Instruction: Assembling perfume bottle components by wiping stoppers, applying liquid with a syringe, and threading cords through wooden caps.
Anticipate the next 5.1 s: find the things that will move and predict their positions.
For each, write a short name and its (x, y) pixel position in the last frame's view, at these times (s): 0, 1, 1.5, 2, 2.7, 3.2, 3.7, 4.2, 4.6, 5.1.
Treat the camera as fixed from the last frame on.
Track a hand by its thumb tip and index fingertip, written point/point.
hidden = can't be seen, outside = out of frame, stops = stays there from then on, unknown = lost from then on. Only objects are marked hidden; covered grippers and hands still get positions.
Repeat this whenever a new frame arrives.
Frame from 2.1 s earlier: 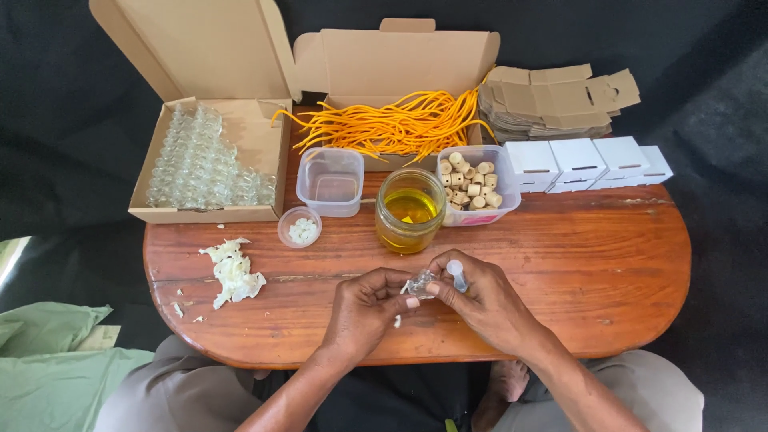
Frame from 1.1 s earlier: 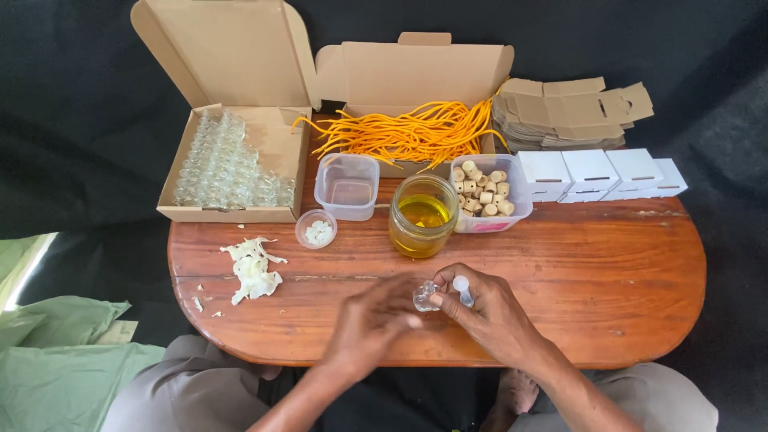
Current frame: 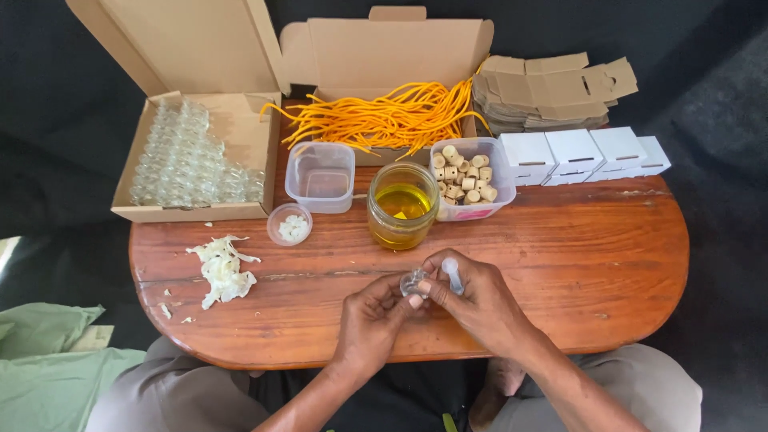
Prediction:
small glass perfume bottle: (414, 284) (430, 281) (423, 263) stops
plastic syringe: (454, 276) (484, 236) (484, 221) (472, 220) (459, 222) (456, 223) (453, 223) stops
left hand: (420, 298)/(419, 276) (437, 290)/(438, 272) (430, 273)/(432, 256) stops
right hand: (420, 281)/(425, 276) (469, 247)/(501, 193) (473, 224)/(530, 169) (460, 227)/(514, 175) (451, 228)/(495, 177) (448, 231)/(492, 180) (450, 231)/(482, 180) (451, 232)/(486, 183) (452, 233)/(489, 185) (451, 233)/(480, 185)

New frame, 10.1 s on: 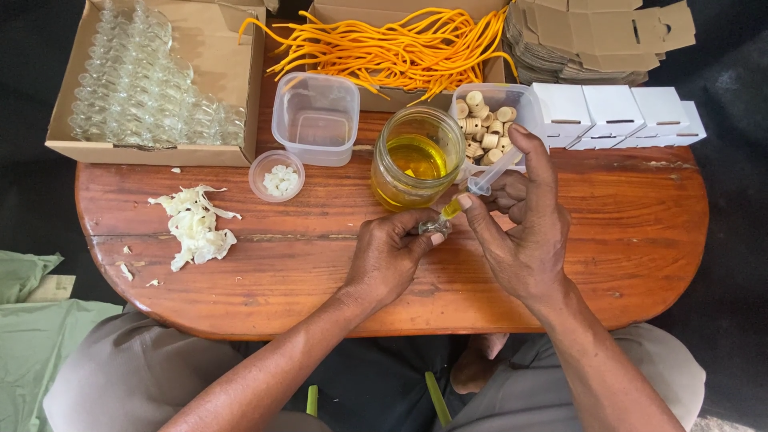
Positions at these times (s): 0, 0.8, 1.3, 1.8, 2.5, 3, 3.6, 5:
right hand: (465, 196)/(514, 132) (465, 197)/(510, 135) (465, 195)/(507, 137) (465, 196)/(504, 137) (465, 194)/(510, 128) (464, 195)/(506, 136) (466, 195)/(500, 140) (466, 194)/(499, 138)

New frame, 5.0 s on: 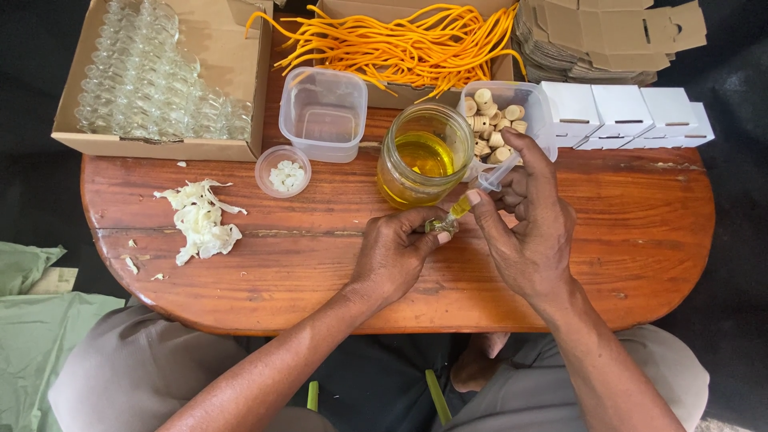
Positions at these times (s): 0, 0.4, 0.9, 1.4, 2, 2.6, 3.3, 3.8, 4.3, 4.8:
right hand: (475, 192)/(509, 136) (476, 191)/(506, 141) (476, 190)/(506, 142) (476, 191)/(515, 130) (477, 190)/(503, 139) (478, 190)/(500, 145) (477, 190)/(503, 141) (479, 189)/(494, 146) (477, 189)/(501, 136) (479, 190)/(495, 145)

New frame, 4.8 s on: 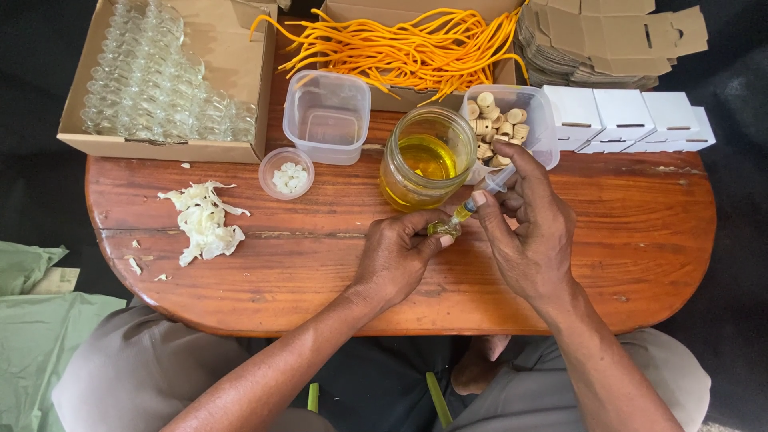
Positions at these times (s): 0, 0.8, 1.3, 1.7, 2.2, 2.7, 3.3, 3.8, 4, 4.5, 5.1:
plastic syringe: (490, 186) (489, 187) (488, 189) (487, 190) (485, 190) (485, 191) (481, 197) (485, 202) (482, 207) (483, 208) (524, 211)
right hand: (481, 192)/(498, 148) (479, 192)/(511, 136) (481, 192)/(493, 151) (481, 193)/(494, 151) (481, 192)/(497, 149) (489, 195)/(499, 152) (483, 191)/(488, 151) (487, 202)/(492, 158) (479, 215)/(488, 172) (486, 213)/(496, 175) (519, 216)/(543, 184)

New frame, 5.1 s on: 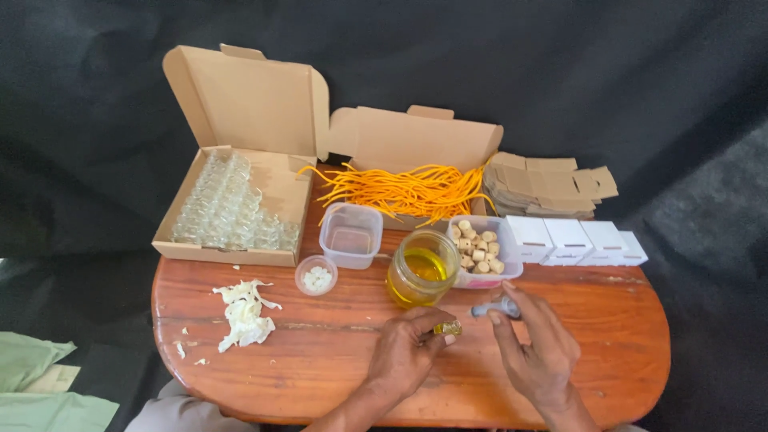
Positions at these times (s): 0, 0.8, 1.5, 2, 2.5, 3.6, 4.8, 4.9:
small glass perfume bottle: (446, 329) (431, 334) stops
plastic syringe: (497, 307) (513, 299) (454, 261) (428, 254) (427, 255) (433, 251) (449, 242) (449, 241)
left hand: (449, 336)/(456, 322) (429, 344)/(425, 345) (429, 271)/(432, 249) (423, 263)/(423, 255) (415, 259)/(421, 252) (406, 260)/(408, 249) (440, 254)/(440, 247) (439, 251)/(442, 249)
right hand: (494, 311)/(507, 287) (508, 302)/(520, 277) (462, 257)/(467, 239) (434, 249)/(430, 243) (435, 254)/(427, 251) (439, 248)/(441, 253) (463, 225)/(460, 224) (466, 222)/(461, 220)

